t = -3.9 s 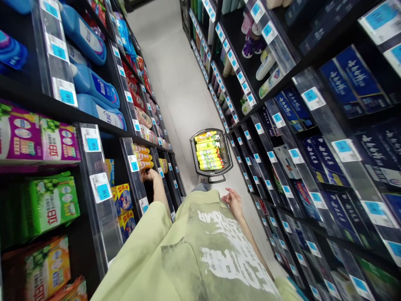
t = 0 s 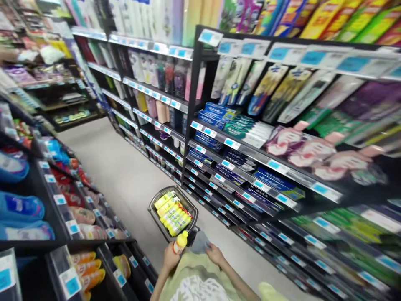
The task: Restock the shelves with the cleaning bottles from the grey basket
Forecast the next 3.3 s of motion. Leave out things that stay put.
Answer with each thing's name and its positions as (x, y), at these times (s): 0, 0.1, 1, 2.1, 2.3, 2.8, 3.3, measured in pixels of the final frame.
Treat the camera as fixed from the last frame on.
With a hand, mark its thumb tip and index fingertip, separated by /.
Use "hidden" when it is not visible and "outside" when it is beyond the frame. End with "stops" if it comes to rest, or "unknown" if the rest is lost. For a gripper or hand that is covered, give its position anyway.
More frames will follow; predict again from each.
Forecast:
orange dish soap bottle with yellow cap: (180, 243) (182, 234) (206, 240) (194, 246) stops
left hand: (184, 253)/(183, 245) (186, 247)/(185, 238) (196, 219)/(204, 218) unknown

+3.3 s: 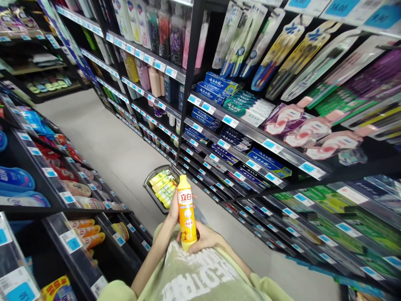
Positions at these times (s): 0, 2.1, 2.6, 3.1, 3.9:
orange dish soap bottle with yellow cap: (186, 214) (187, 214) (186, 214) (190, 207) (189, 204)
left hand: (178, 185)/(190, 187) (177, 186)/(191, 190) (178, 185)/(191, 190) (178, 188)/(183, 192) unknown
right hand: (192, 261)/(181, 239) (191, 259)/(180, 239) (191, 255)/(181, 237) (188, 220)/(188, 211) (194, 210)/(189, 209)

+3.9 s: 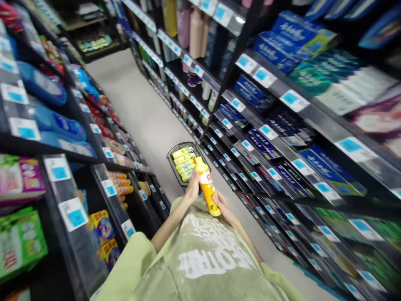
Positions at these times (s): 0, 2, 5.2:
orange dish soap bottle with yellow cap: (207, 187) (129, 202) (127, 199)
right hand: (212, 195)/(205, 191) (211, 199)/(210, 197) (233, 195)/(232, 192)

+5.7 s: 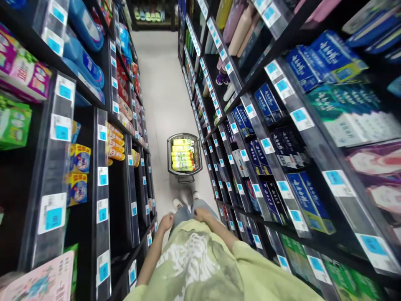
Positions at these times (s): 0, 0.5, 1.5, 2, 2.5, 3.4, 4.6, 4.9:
grey shopping basket: (184, 155) (184, 155) (187, 158) (186, 162) (187, 170) stops
yellow cleaner bottle with red cap: (183, 168) (183, 168) (183, 168) (183, 168) (183, 168) (187, 179) (192, 178) (192, 180)
right hand: (191, 206)/(193, 204) (199, 185)/(198, 180) (200, 164)/(202, 161) (200, 166)/(203, 164) unknown

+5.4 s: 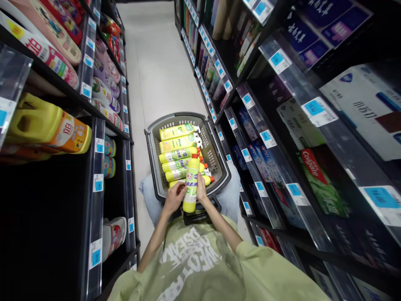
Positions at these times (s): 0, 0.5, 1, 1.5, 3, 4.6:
yellow cleaner bottle with red cap: (192, 183) (192, 184) (192, 185) (192, 186) (191, 185) (168, 209)
left hand: (187, 187)/(187, 187) (184, 185)/(184, 191) (184, 185)/(185, 190) (184, 185)/(185, 191) (185, 187)/(186, 189) (182, 209)/(157, 187)
right hand: (197, 173)/(192, 177) (197, 173)/(193, 178) (196, 173)/(192, 178) (196, 174)/(193, 180) (196, 173)/(192, 179) (183, 190)/(181, 184)

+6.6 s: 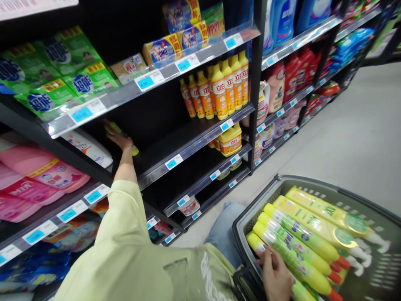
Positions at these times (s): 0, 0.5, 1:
yellow cleaner bottle with red cap: (121, 137) (115, 140) (109, 141)
left hand: (127, 137)/(111, 127) (123, 139)/(115, 130) (173, 130)/(179, 129)
right hand: (266, 251)/(263, 247) (264, 251)/(262, 247) (256, 247)/(254, 246)

